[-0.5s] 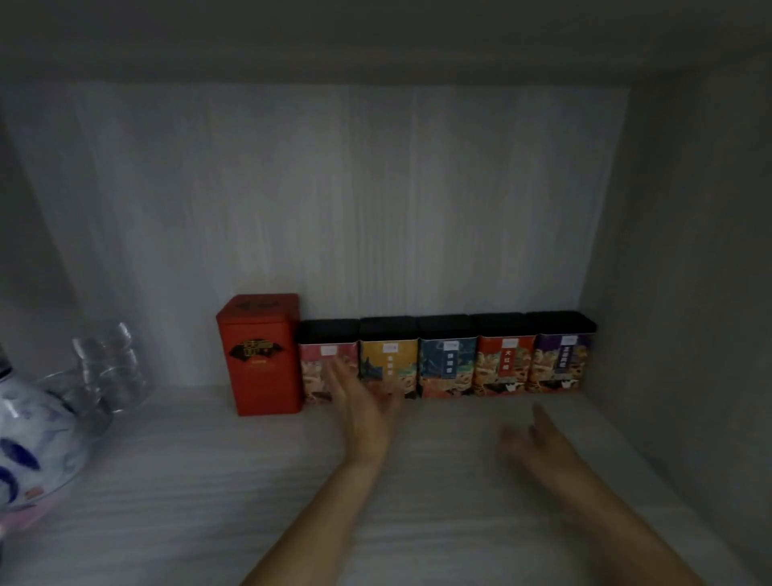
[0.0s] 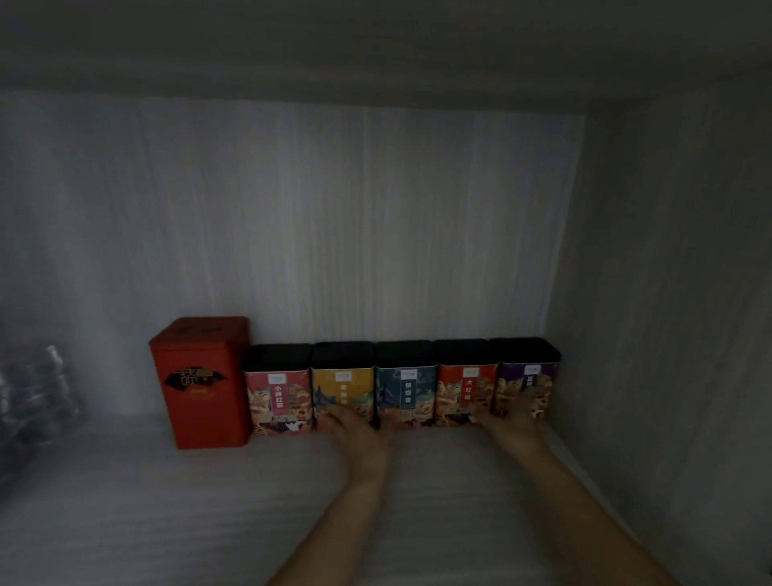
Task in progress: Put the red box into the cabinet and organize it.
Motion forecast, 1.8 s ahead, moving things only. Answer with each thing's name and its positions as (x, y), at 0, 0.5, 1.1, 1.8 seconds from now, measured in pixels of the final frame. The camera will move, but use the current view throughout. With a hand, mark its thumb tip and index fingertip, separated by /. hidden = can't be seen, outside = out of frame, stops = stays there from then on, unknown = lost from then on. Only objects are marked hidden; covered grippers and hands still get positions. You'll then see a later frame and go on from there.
left hand: (388, 410)/(326, 408) (406, 401)/(376, 341) (401, 404)/(374, 340) (228, 431)/(190, 406)
right hand: (461, 402)/(521, 380) (456, 402)/(488, 346) (463, 409)/(481, 343) (485, 509)/(508, 461)

